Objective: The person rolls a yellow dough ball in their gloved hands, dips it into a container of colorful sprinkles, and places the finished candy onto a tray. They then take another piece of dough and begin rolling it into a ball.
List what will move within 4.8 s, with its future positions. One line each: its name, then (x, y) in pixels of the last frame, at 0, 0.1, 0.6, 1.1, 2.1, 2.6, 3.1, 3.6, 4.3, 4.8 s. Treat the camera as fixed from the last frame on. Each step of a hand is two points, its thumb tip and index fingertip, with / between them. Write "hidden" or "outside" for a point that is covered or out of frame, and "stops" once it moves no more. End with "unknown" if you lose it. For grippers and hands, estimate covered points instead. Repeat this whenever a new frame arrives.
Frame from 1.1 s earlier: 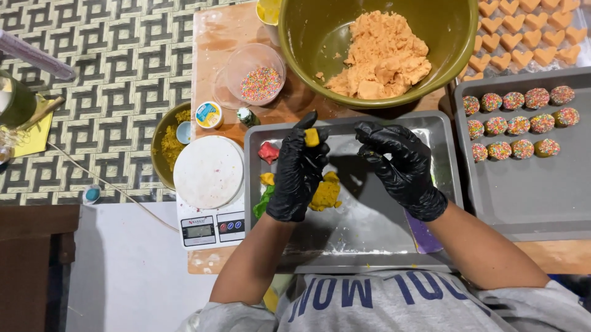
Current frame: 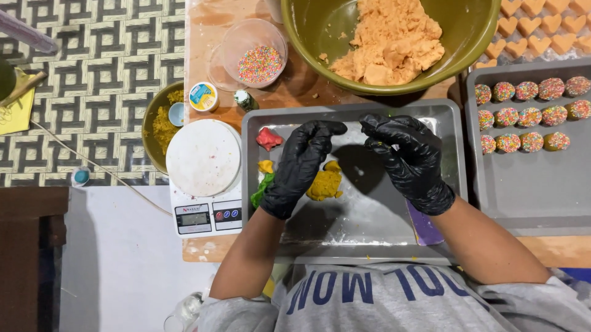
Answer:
yellow dough ball: hidden hidden (335, 153) (353, 150) (347, 143) (344, 139) (349, 142) (355, 147) (335, 139) (344, 150)
left hand: (330, 133)/(333, 127) (340, 151)/(337, 141) (346, 153)/(343, 144) (350, 142)/(344, 141) (289, 119)/(294, 151) (348, 136)/(344, 120) (351, 144)/(336, 116) (338, 128)/(343, 117) (355, 127)/(355, 117) (357, 137)/(361, 121)
right hand: (363, 143)/(368, 130) (365, 141)/(370, 128) (358, 141)/(362, 126) (350, 152)/(352, 138) (351, 156)/(347, 147) (349, 140)/(350, 131) (347, 153)/(349, 126) (352, 156)/(352, 131) (339, 160)/(340, 128) (342, 160)/(342, 135)

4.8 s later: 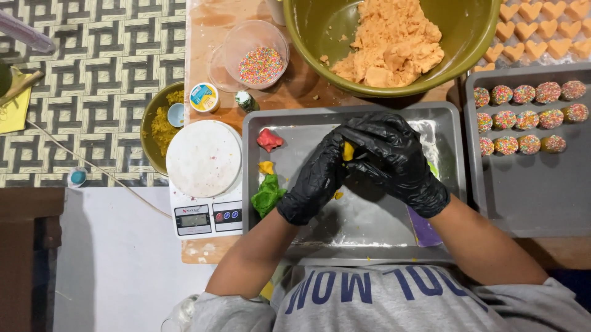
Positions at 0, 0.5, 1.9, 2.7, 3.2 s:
yellow dough ball: (347, 150) (341, 133) (348, 145) (337, 129) (325, 119)
small yellow dough scrap: hidden hidden hidden (370, 131) (336, 160)
left hand: (361, 137)/(365, 122) (352, 133)/(343, 112) (359, 147)/(347, 126) (336, 126)/(336, 118) (323, 130)/(321, 106)
right hand: (345, 161)/(346, 135) (355, 153)/(356, 129) (355, 154)/(365, 141) (364, 133)/(369, 124) (345, 166)/(336, 154)

